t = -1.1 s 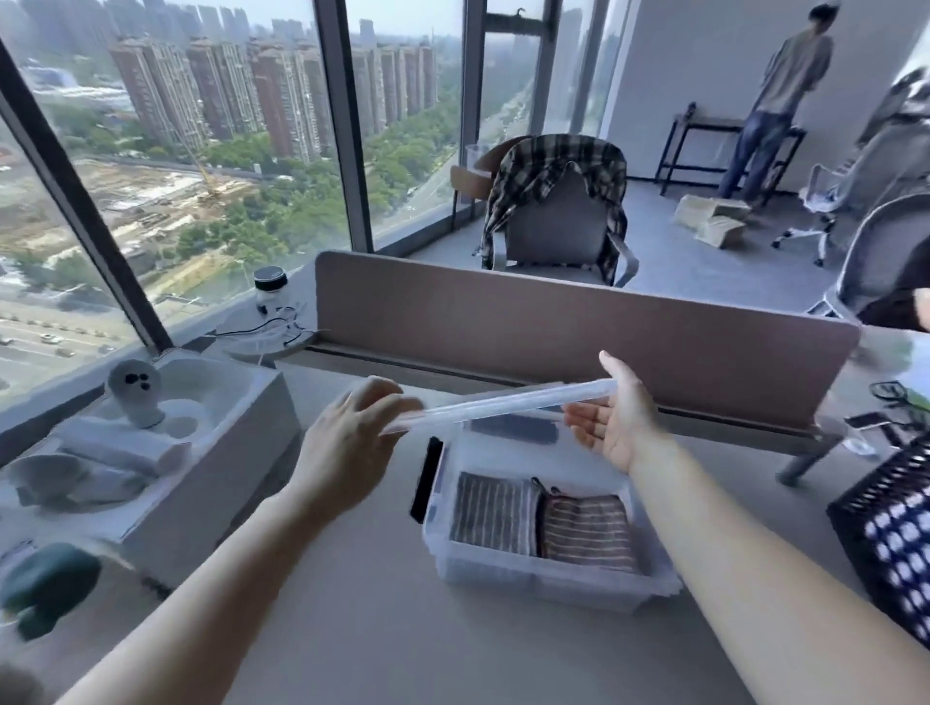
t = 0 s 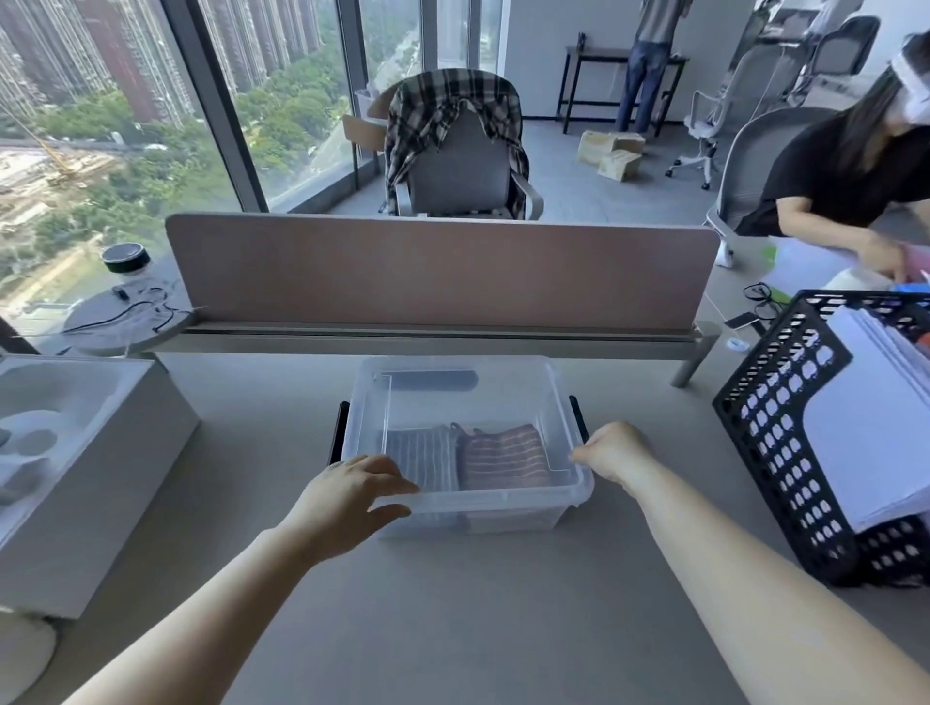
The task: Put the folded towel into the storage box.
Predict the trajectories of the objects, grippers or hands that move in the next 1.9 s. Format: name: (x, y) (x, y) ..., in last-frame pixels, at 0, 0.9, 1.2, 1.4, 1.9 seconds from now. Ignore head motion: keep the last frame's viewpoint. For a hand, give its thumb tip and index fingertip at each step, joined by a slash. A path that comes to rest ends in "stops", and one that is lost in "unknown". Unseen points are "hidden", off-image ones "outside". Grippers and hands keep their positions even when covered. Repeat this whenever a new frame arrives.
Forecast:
clear plastic lid: (462, 432) (468, 432) (477, 431) (484, 416) (484, 396)
clear storage box with black latches: (464, 462) (464, 462) (478, 460) (484, 446) (484, 426)
left hand: (417, 503)/(420, 490) (350, 437)/(348, 452) (364, 429)/(363, 441) (374, 411)/(372, 433) (380, 391)/(376, 411)
right hand: (579, 459)/(596, 461) (573, 425)/(590, 433) (579, 429)/(591, 434) (590, 411)/(597, 428) (585, 393)/(585, 404)

